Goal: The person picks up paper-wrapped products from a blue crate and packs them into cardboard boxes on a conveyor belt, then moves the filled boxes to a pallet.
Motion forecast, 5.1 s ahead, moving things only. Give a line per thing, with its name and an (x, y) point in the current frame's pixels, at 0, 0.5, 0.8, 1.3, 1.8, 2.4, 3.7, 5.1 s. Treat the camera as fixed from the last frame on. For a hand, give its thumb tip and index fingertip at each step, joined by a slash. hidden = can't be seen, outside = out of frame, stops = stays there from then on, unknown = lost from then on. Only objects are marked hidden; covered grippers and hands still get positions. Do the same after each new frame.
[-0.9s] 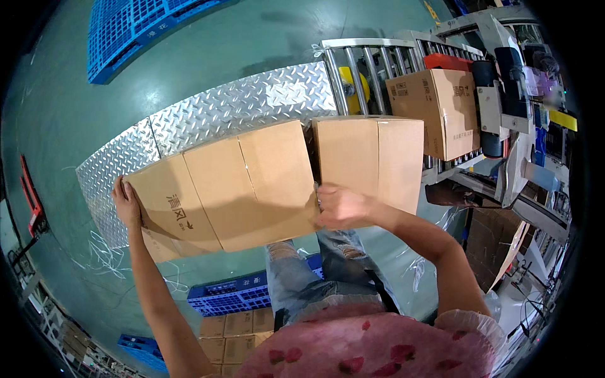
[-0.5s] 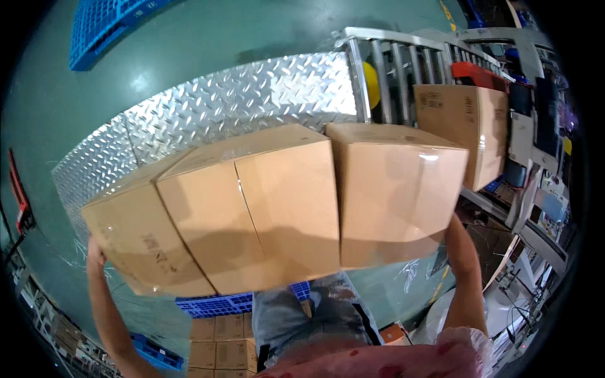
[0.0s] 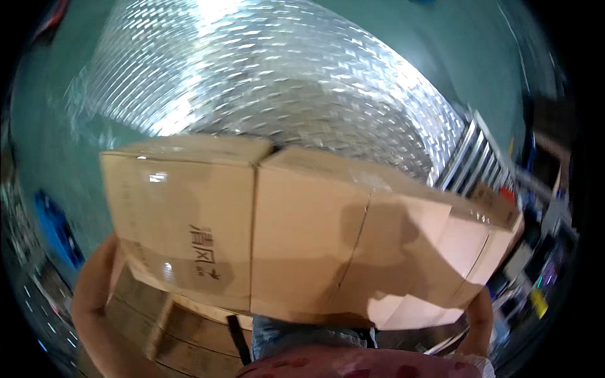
row of three brown cardboard boxes: (317, 241) (312, 313) (265, 353) (231, 336) (227, 352) (257, 366) hidden hidden
right hand: (461, 256)/(453, 254) (483, 336)/(482, 261) (125, 360)/(126, 339) (152, 328)/(155, 319) (168, 315)/(164, 311) (208, 326)/(203, 323) (422, 333)/(420, 331) (468, 333)/(463, 335)

